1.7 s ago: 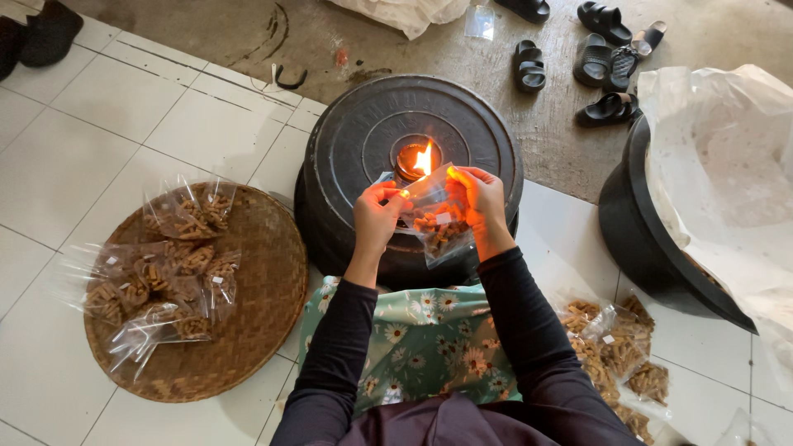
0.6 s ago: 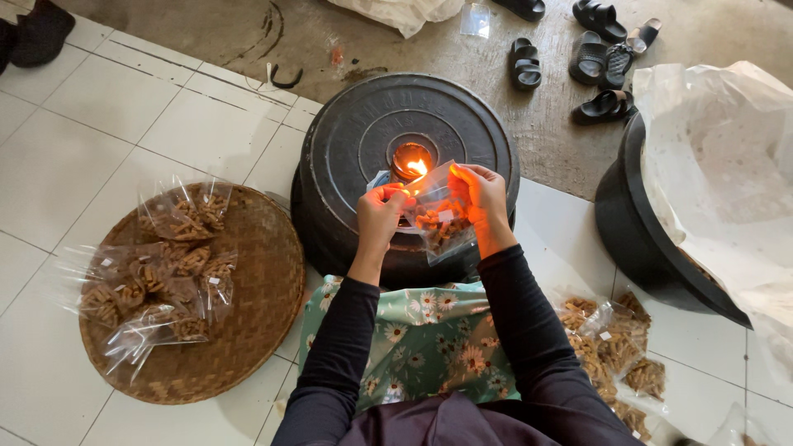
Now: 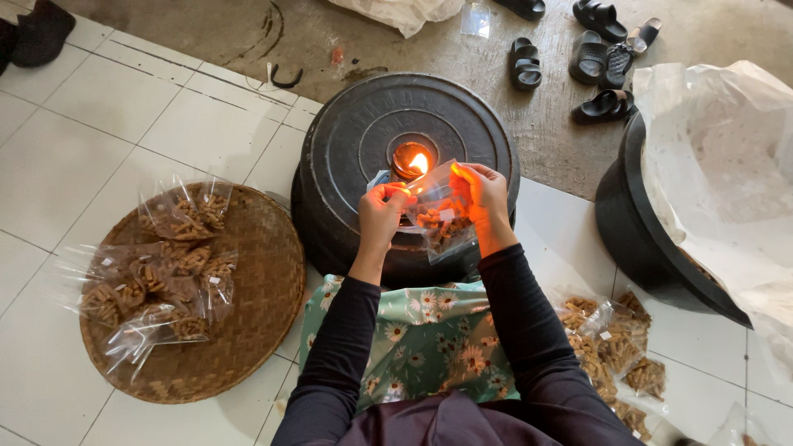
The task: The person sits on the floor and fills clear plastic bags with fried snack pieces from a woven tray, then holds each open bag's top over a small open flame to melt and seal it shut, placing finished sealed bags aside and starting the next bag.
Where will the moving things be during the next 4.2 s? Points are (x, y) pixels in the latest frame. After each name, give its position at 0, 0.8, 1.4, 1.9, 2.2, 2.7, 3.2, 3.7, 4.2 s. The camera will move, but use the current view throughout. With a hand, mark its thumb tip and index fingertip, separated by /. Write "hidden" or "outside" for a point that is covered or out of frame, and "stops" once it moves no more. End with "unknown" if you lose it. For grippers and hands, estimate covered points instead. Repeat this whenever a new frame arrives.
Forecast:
clear plastic bag of fried snacks: (442, 218) (450, 233) (450, 251) (464, 263) (476, 272) (480, 268) (474, 273) (493, 278) (506, 272)
left hand: (404, 191)/(407, 188) (408, 207)/(411, 211) (406, 221)/(408, 223) (420, 234)/(421, 235) (433, 240)/(433, 241) (435, 234)/(436, 236) (435, 238)/(433, 241) (457, 243)/(455, 246) (467, 240)/(462, 239)
right hand: (460, 163)/(456, 165) (466, 176)/(464, 178) (468, 188)/(465, 191) (485, 204)/(481, 206) (500, 210)/(496, 212) (505, 207)/(501, 208) (498, 211)/(494, 211) (521, 217)/(515, 217) (532, 211)/(527, 212)

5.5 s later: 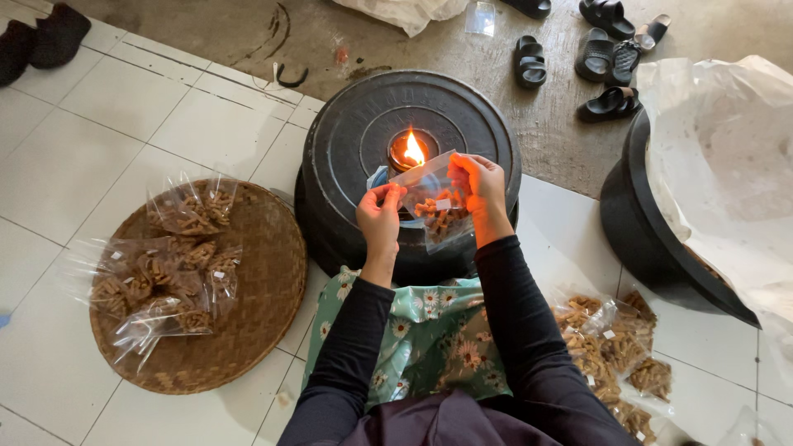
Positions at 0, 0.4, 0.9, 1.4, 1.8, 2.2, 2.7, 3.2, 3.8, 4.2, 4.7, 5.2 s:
clear plastic bag of fried snacks: (437, 206) (439, 222) (425, 239) (397, 340) outside outside hidden hidden hidden hidden hidden hidden
clear plastic bag of fried snacks: (224, 265) (224, 265) (224, 265) (224, 265) (224, 265) (224, 265) (224, 265) (151, 409) outside outside outside outside
left hand: (394, 182)/(396, 184) (392, 197)/(395, 200) (372, 224)/(373, 225) (330, 370)/(288, 300) outside outside outside (144, 427)/(145, 431) outside outside outside outside
right hand: (457, 151)/(455, 153) (457, 161)/(455, 163) (449, 191)/(442, 189) (439, 302)/(433, 300) (435, 432)/(428, 427) outside outside outside outside outside outside outside

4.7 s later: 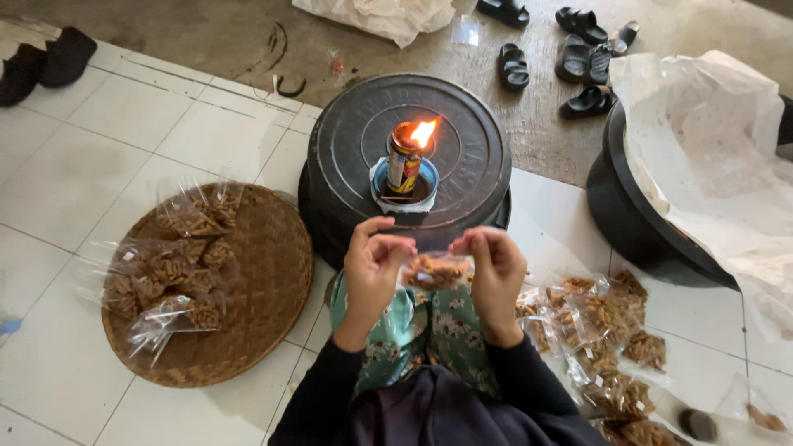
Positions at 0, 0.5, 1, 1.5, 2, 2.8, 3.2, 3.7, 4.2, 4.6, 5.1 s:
clear plastic bag of fried snacks: (435, 269) (424, 249) (428, 261) (424, 301) (423, 303) (406, 313) (407, 326) (410, 336) (412, 342) (420, 340) (424, 299)
left hand: (406, 239)/(391, 219) (394, 219)/(398, 213) (400, 266)/(408, 242) (402, 256)/(404, 256) (415, 258)/(414, 256) (392, 274)/(391, 274) (381, 292)/(376, 292) (407, 305)/(405, 304) (366, 315)/(371, 317) (416, 314)/(415, 305) (406, 263)/(408, 262)
right hand: (475, 234)/(468, 233) (465, 226)/(456, 213) (465, 265)/(457, 247) (440, 256)/(444, 255) (435, 260)/(432, 259) (412, 278)/(414, 274) (428, 287)/(435, 286) (417, 307)/(413, 298) (434, 306)/(434, 307) (427, 312)/(429, 311) (437, 254)/(425, 240)

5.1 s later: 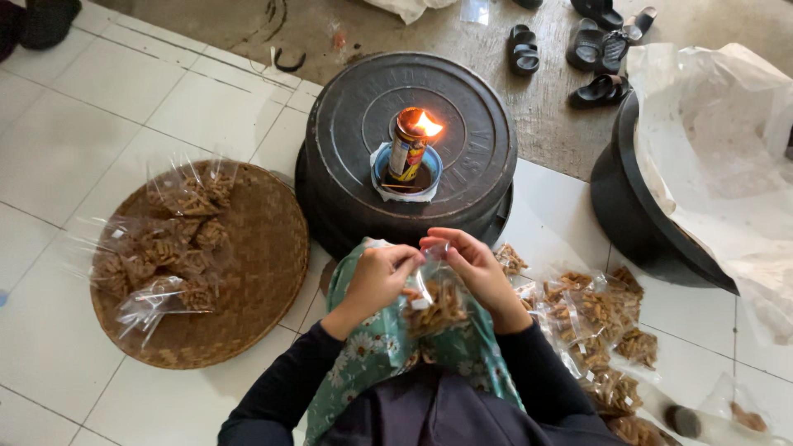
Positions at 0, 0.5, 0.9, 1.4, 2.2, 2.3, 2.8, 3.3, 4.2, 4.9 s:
clear plastic bag of fried snacks: (435, 299) (426, 239) (418, 206) (419, 196) (424, 190) (426, 189) stops
left hand: (416, 259)/(419, 257) (412, 188)/(409, 189) (399, 167)/(397, 169) (401, 156)/(401, 161) (402, 153)/(404, 157) (402, 154)/(405, 158) (402, 154)/(405, 157) (407, 149)/(408, 155) (393, 163)/(398, 165) (393, 162)/(397, 166)
right hand: (451, 250)/(438, 235) (442, 184)/(434, 186) (429, 160)/(423, 163) (435, 154)/(429, 157) (438, 147)/(433, 154) (439, 146)/(433, 155) (445, 145)/(441, 147) (453, 141)/(448, 145) (443, 144)/(439, 150) (444, 143)/(439, 146)

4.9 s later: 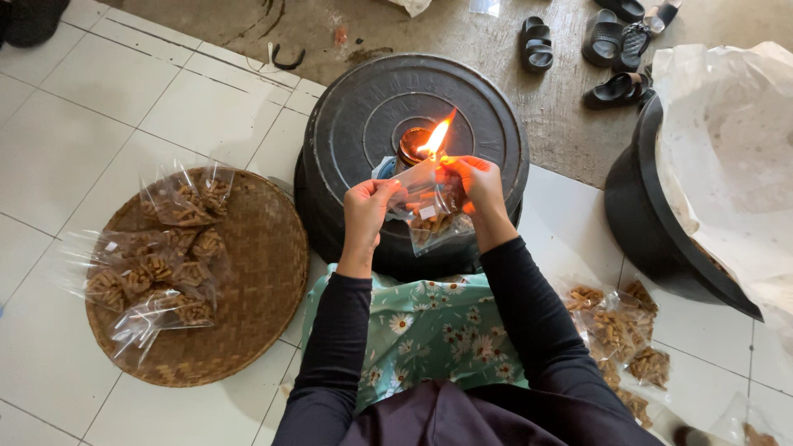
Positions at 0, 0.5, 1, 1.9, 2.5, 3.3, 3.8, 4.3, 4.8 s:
clear plastic bag of fried snacks: (435, 208) (442, 202) (450, 197) (463, 193) (469, 192) (474, 191) (473, 189) (457, 189) (443, 195)
left hand: (394, 182)/(398, 185) (401, 173)/(405, 175) (407, 171)/(413, 172) (421, 165)/(426, 168) (426, 167)/(428, 170) (434, 166)/(438, 168) (431, 170)/(434, 170) (410, 173)/(414, 173) (395, 183)/(399, 182)
right hand: (450, 160)/(445, 163) (461, 154)/(456, 157) (468, 149)/(466, 152) (484, 143)/(482, 147) (493, 143)/(490, 147) (501, 141)/(499, 143) (498, 139)/(495, 142) (479, 140)/(476, 142) (460, 145)/(457, 146)

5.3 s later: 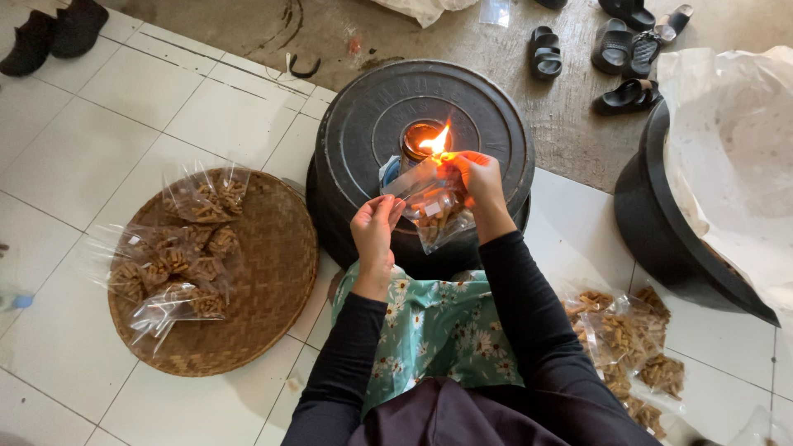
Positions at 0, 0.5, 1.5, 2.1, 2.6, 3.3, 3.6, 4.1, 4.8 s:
clear plastic bag of fried snacks: (434, 207) (448, 194) (491, 188) (465, 270) (445, 335) (425, 366) (564, 312) hidden hidden
left hand: (389, 197)/(392, 197) (404, 174)/(406, 172) (449, 168)/(452, 168) (429, 258)/(401, 218) (436, 317)/(434, 300) (415, 340)/(419, 329) (294, 280)/(304, 276) (229, 305)/(203, 317) (209, 296)/(207, 303)
right hand: (450, 153)/(444, 158) (466, 141)/(464, 144) (526, 144)/(523, 144) (514, 247)/(509, 243) (488, 299)/(483, 295) (464, 328)/(448, 320) (651, 329)/(633, 316) (594, 309)/(578, 309) (601, 300)/(586, 299)

